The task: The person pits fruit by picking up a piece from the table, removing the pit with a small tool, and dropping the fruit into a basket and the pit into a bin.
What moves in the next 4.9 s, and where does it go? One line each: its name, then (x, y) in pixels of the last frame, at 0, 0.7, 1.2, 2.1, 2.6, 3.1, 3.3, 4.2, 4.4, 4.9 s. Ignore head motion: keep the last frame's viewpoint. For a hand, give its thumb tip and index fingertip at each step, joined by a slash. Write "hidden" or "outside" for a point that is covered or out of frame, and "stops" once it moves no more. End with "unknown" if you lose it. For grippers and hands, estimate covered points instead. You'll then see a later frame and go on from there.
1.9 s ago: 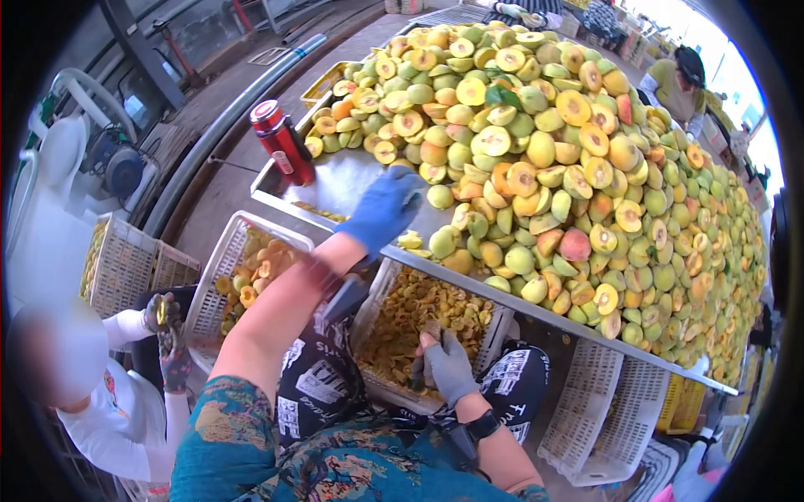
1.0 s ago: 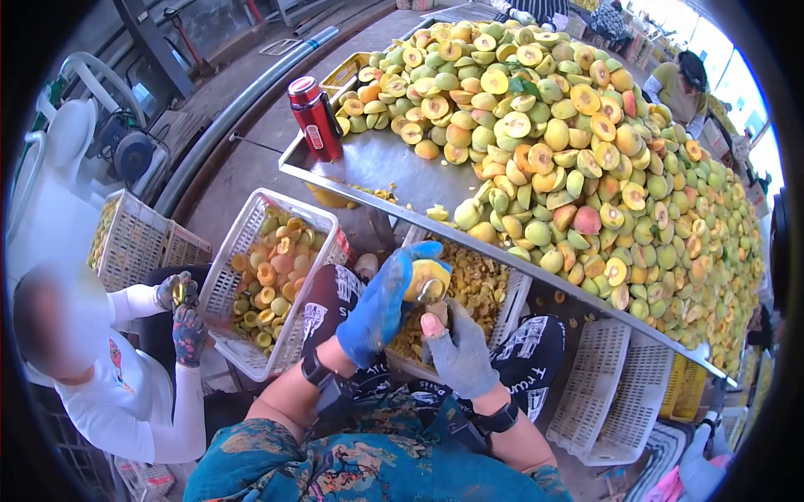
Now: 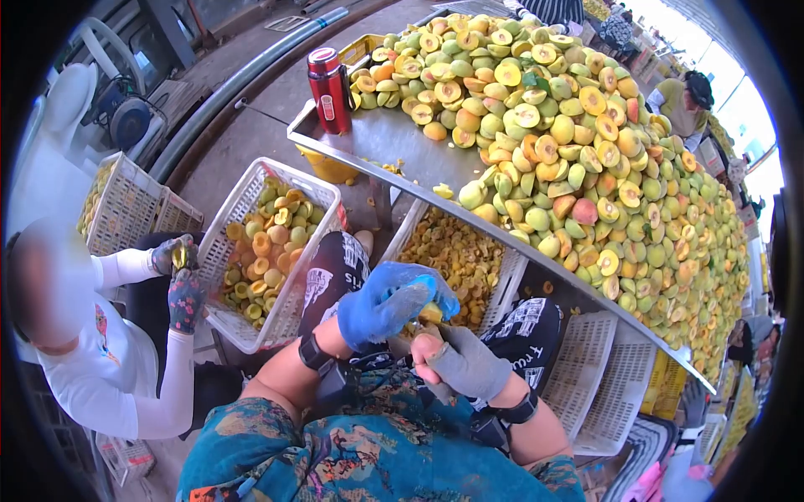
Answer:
pitting tool with wooden handle: (425, 333) (421, 320) (467, 287) (433, 293) (446, 291) (505, 182) (511, 179) (384, 308) (381, 312) (379, 318)
yellow peach half: (430, 311) (429, 273) (419, 260) (406, 280) (362, 255) hidden hidden hidden hidden hidden
peach pit with yellow flesh: hidden (429, 316) (413, 290) hidden hidden hidden hidden hidden hidden hidden
left hand: (426, 280)/(445, 300) (421, 238)/(446, 263) (398, 241)/(422, 239) (403, 288)/(410, 265) (354, 253)/(356, 225) (321, 216)/(307, 184) (371, 223)/(363, 193) (331, 274)/(373, 249) (327, 284)/(371, 257) (331, 289)/(366, 271)
right hand: (419, 340)/(420, 361) (423, 329)/(416, 333) (468, 289)/(452, 300) (428, 308)/(437, 298) (444, 291)/(453, 294) (491, 193)/(509, 178) (501, 189)/(513, 180) (367, 325)/(381, 316) (364, 327)/(379, 310) (365, 336)/(383, 323)

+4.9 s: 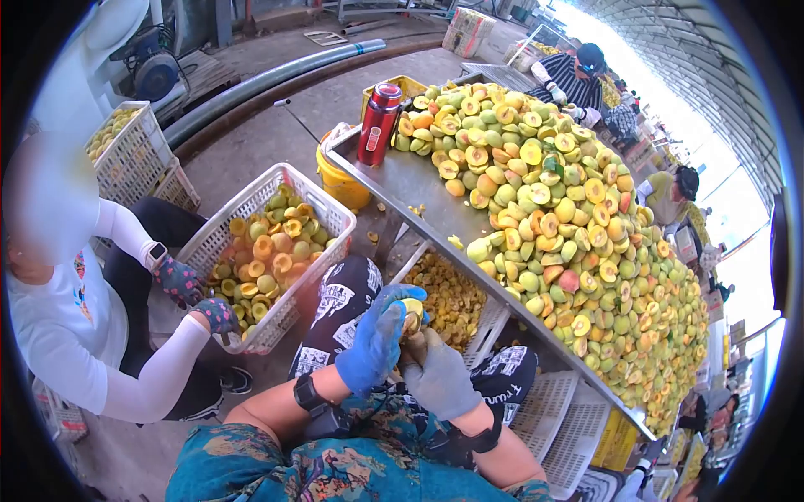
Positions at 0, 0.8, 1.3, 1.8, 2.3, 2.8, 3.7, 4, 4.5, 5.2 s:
pitting tool with wooden handle: (416, 338) (429, 351) (457, 330) (472, 307) (498, 251) (480, 234) (405, 341) (404, 344) (407, 357) (418, 354)
yellow-green peach half: (411, 312) (438, 328) (434, 278) (451, 308) hidden hidden hidden hidden hidden hidden
large pale yellow peach half: (479, 250) (479, 250) (479, 250) (479, 250) (479, 250) (472, 239) (393, 316) (398, 320) (407, 329) (426, 312)
left hand: (396, 303)/(419, 295) (441, 297)/(453, 330) (419, 255)/(447, 265) (445, 270)/(457, 302) (343, 224)/(330, 203) (414, 262)/(409, 245) (371, 287)/(409, 288) (373, 303)/(407, 296) (387, 298)/(418, 325) (419, 273)/(443, 294)
right hand: (401, 352)/(417, 343) (425, 364)/(419, 379) (457, 328)/(446, 344) (463, 318)/(475, 309) (492, 254)/(505, 252) (470, 245)/(476, 223) (388, 352)/(406, 340) (391, 354)/(411, 342) (393, 364)/(403, 355) (425, 353)/(417, 367)

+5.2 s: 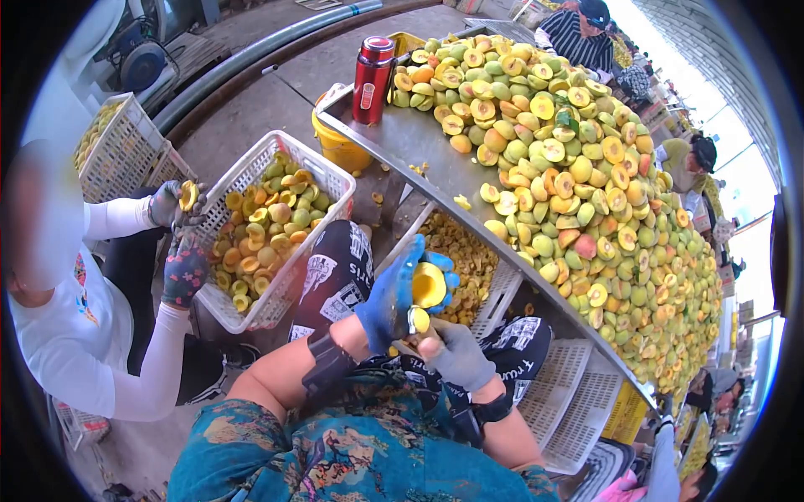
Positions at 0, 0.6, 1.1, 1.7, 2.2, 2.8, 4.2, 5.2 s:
pitting tool with wooden handle: (418, 334) (448, 293) (470, 268) (492, 216) (522, 215) (490, 299) (436, 332) (458, 301)
large pale yellow peach half: (427, 285) (424, 288) (408, 275) hidden hidden hidden hidden hidden
golden peach half: (495, 230) (495, 230) (495, 230) (496, 226) (496, 223) (438, 265) (443, 305) (438, 291)
peach pit with yellow flesh: hidden hidden hidden hidden hidden (444, 266) hidden (453, 291)
left hand: (417, 242)/(445, 265) (420, 301)/(429, 269) (400, 255)/(396, 249) (326, 223)/(315, 200) (402, 245)/(406, 231) (445, 297)/(444, 234) (440, 285)/(461, 299) (442, 260)/(449, 268)
right hand: (425, 335)/(418, 348) (438, 303)/(457, 302) (458, 267)/(480, 273) (490, 225)/(500, 222) (508, 224)/(509, 212) (468, 311)/(477, 293) (428, 346)/(421, 354) (449, 302)/(459, 304)

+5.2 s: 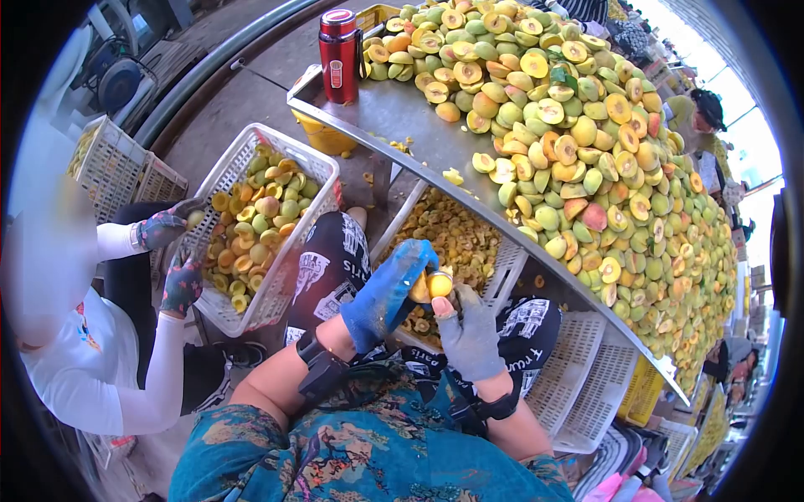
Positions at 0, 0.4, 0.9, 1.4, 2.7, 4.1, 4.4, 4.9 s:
pitting tool with wooden handle: (446, 296) (450, 282) (515, 193) (510, 181) (399, 315) (406, 317) (405, 322) (405, 339)
golden peach half: (421, 287) (402, 264) (234, 215) hidden hidden hidden hidden hidden
green peach half: hidden hidden hidden (492, 183) (369, 295) (402, 291) (405, 292) (403, 322)
left hand: (422, 253)/(433, 260) (395, 226)/(407, 238) (249, 203)/(221, 182) (328, 202)/(356, 201) (349, 288)/(384, 262) (387, 278)/(402, 271) (394, 275)/(410, 275) (411, 302)/(417, 319)
right hand: (434, 300)/(448, 298) (448, 285)/(437, 295) (502, 198)/(522, 187) (497, 193)/(506, 169) (379, 324)/(400, 305) (388, 328)/(396, 316) (383, 332)/(385, 328) (387, 357)/(389, 356)

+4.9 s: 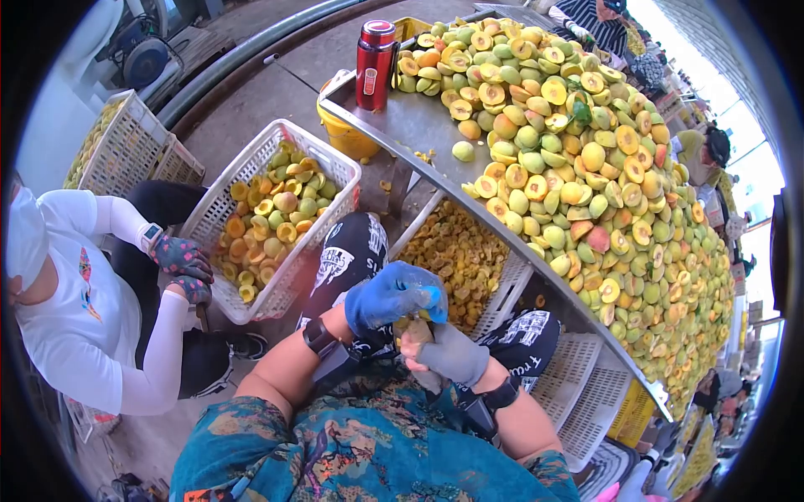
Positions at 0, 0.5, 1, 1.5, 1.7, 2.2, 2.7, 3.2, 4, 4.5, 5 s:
pitting tool with wooden handle: (421, 334) (454, 326) (462, 290) (446, 280) (453, 278) (515, 207) (527, 226) (458, 302) (444, 315) (449, 332) (456, 320)
green peach half: (423, 315) (437, 269) (437, 282) (425, 283) (413, 294) hidden hidden hidden hidden hidden hidden
orange-yellow peach half: hidden hidden hidden hidden hidden (497, 208) (496, 248) (435, 263) (445, 285) (457, 312) (426, 258)
peach pit with yellow flesh: hidden hidden hidden hidden hidden hidden (498, 250) (436, 266) hidden hidden (470, 290)
left hand: (433, 296)/(435, 314) (441, 247)/(453, 247) (433, 265)/(431, 265) (429, 263)/(419, 262) (415, 291)/(412, 267) (303, 217)/(284, 194) (430, 206)/(443, 220) (404, 228)/(447, 238) (430, 254)/(456, 268) (467, 291)/(475, 311) (408, 228)/(438, 233)
right hand: (403, 349)/(403, 350) (472, 299)/(434, 333) (454, 300)/(461, 294) (435, 286)/(455, 282) (446, 283)/(458, 280) (505, 215)/(522, 205) (509, 248)/(511, 235) (438, 314)/(449, 303) (429, 323)/(434, 318) (428, 351)/(433, 353) (477, 302)/(436, 316)

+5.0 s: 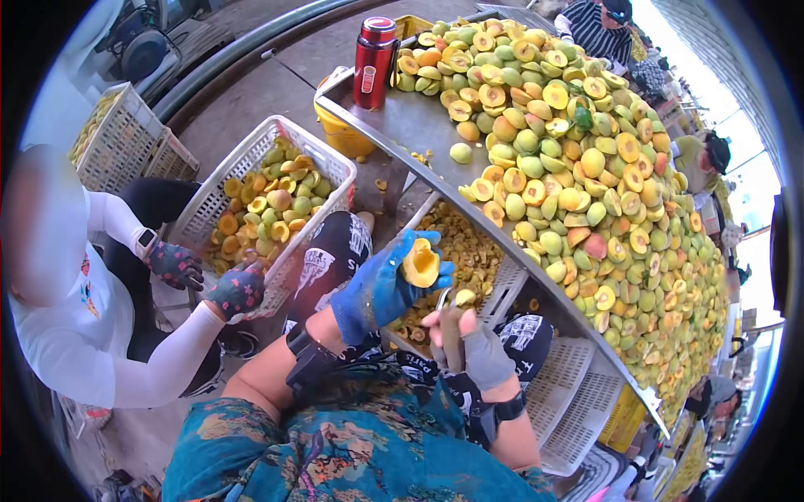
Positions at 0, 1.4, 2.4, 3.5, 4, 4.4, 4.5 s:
pitting tool with wooden handle: (450, 329) (532, 215) (470, 273) (427, 329) (416, 340) (441, 299) (437, 300)
yellow peach half: hidden hidden (433, 262) (428, 301) (429, 293) (404, 287) (405, 290)
peach pit with yellow flesh: hidden hidden (429, 263) hidden (411, 325) (434, 281) (429, 282)
left hand: (402, 233)/(433, 239) (264, 206)/(244, 181) (418, 234)/(448, 243) (420, 266)/(444, 285) (423, 255)/(451, 278) (401, 280)/(405, 267) (399, 290)/(404, 268)
right hand: (472, 312)/(429, 323) (519, 218)/(533, 212) (451, 284)/(445, 288) (410, 341)/(419, 348) (409, 356)/(411, 362) (428, 307)/(442, 298) (423, 309)/(439, 297)

